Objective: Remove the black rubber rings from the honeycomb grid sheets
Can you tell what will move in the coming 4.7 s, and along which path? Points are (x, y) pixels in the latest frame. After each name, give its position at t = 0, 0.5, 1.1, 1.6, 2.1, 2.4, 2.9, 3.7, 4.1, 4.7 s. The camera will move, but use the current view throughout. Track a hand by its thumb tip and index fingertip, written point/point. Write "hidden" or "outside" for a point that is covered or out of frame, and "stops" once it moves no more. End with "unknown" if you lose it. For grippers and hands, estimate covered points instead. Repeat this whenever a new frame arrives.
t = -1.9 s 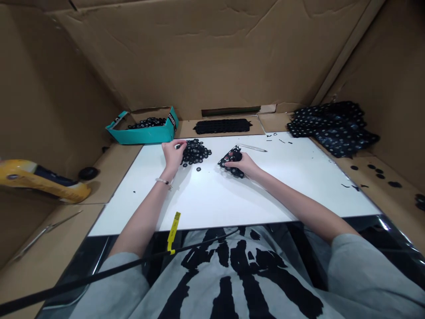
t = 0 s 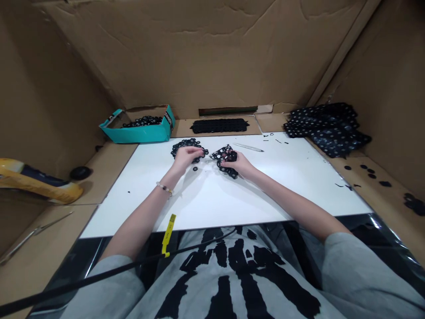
left hand: (203, 152)/(202, 151) (202, 150)/(202, 145) (196, 146)/(197, 146) (222, 168)/(221, 164) (184, 142)/(185, 141) (212, 157)/(210, 153) (195, 143)/(200, 147) (218, 165)/(218, 163) (218, 163)/(216, 165) (183, 145)/(183, 146)

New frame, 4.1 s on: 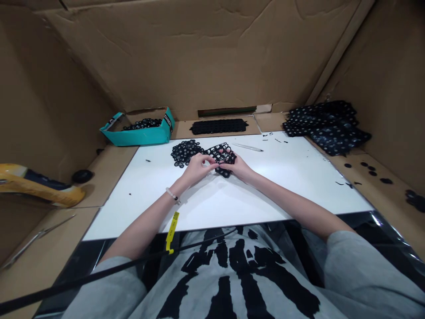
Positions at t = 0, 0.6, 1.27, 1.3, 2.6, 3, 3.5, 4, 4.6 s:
left hand: (217, 164)/(215, 165) (183, 147)/(182, 148) (156, 155)/(149, 158) (156, 155)/(149, 158) (212, 161)/(216, 161) (214, 161)/(216, 164) (200, 150)/(198, 149) (211, 159)/(213, 162) (201, 151)/(202, 151)
right hand: (219, 166)/(220, 152) (220, 168)/(222, 154) (219, 168)/(221, 154) (219, 168)/(221, 154) (222, 161)/(230, 156) (217, 165)/(224, 164) (221, 161)/(225, 158) stops

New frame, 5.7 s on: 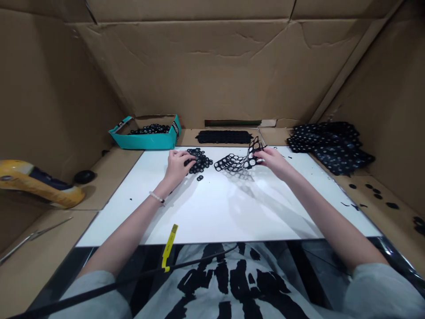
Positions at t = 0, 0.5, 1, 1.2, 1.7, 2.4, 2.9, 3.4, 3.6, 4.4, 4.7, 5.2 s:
black honeycomb grid sheet, mostly emptied: (242, 160) (225, 113) (231, 133) (228, 134) (224, 136) stops
large pile of black rubber rings: (198, 160) (198, 160) (198, 160) (198, 160) (198, 160) (198, 160) (198, 160) (198, 160) (194, 163) (188, 156) (189, 156) (172, 127)
left hand: (196, 162)/(196, 161) (199, 173)/(201, 172) (186, 163)/(189, 160) (186, 164)/(189, 161) (177, 158)/(181, 156) (180, 162)/(185, 161) (174, 167)/(176, 165) (176, 174)/(178, 174) (186, 161)/(188, 160) (187, 153)/(190, 152) (189, 152)/(191, 150) (170, 118)/(172, 119)
right hand: (252, 154)/(253, 154) (228, 92)/(228, 99) (236, 122)/(237, 123) (245, 130)/(245, 131) (221, 131)/(219, 128) (204, 134)/(205, 136) (203, 133)/(203, 134) (210, 139)/(208, 140) (206, 148)/(205, 148) (192, 151)/(189, 154) (194, 151)/(192, 153) (175, 117)/(173, 122)

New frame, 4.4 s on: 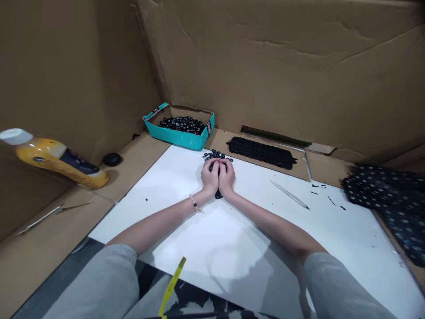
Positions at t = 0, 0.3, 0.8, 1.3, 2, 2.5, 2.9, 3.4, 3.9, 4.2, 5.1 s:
large pile of black rubber rings: (218, 169) (218, 171) (211, 137) (185, 124) (185, 124) hidden hidden hidden hidden hidden hidden
handful of black rubber rings: hidden hidden (214, 176) (214, 176) (214, 176) (215, 177) (215, 175) (216, 180) (208, 178) (212, 181) (182, 124)
left hand: (216, 163)/(219, 161) (219, 163)/(222, 162) (211, 122)/(212, 123) (185, 114)/(176, 102) (162, 112)/(170, 108) (203, 162)/(206, 157) (205, 160)/(209, 156) (213, 170)/(213, 159) (189, 157)/(182, 141) (189, 160)/(189, 152) (195, 172)/(197, 170)
right hand: (223, 163)/(218, 164) (225, 165)/(221, 166) (217, 122)/(212, 126) (198, 88)/(189, 101) (276, 100)/(251, 94) (210, 166)/(205, 167) (219, 165)/(214, 160) (209, 202)/(212, 162) (202, 185)/(203, 176) (207, 184)/(207, 179) (169, 101)/(176, 108)

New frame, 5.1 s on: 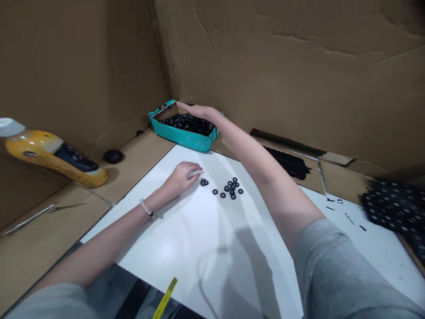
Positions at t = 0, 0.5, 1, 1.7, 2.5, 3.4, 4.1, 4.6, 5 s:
small bunch of black rubber rings: (232, 188) (230, 188) (213, 194) (216, 158) hidden hidden hidden hidden hidden
left hand: (201, 175)/(203, 173) (210, 187)/(212, 185) (195, 167)/(198, 162) (197, 170)/(202, 166) (209, 206)/(226, 193) unknown
right hand: (178, 97)/(185, 105) (222, 191)/(226, 167) (207, 196)/(207, 193) (208, 150)/(211, 162) unknown

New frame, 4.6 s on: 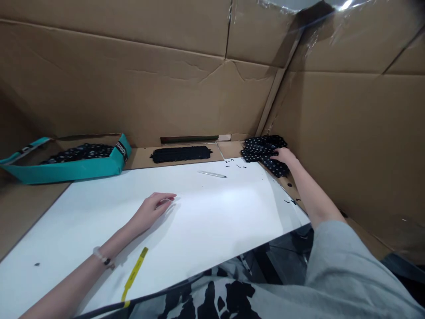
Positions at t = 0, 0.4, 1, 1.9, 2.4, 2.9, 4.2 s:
black rubber sheet full of rings: (274, 162) (269, 155) (264, 134) (183, 206) (179, 196) hidden hidden
black rubber sheet full of rings: hidden hidden (261, 146) (165, 196) (167, 198) (182, 195) (116, 189)
left hand: (172, 201)/(176, 197) (171, 198)/(173, 196) (169, 198)/(172, 195) (161, 202)/(162, 195) (158, 201)/(155, 183) (147, 190)/(152, 194) (73, 170)/(75, 167)
right hand: (271, 156)/(274, 150) (264, 154)/(264, 152) (270, 120)/(270, 120) (188, 215)/(185, 200) (186, 175)/(189, 181) unknown

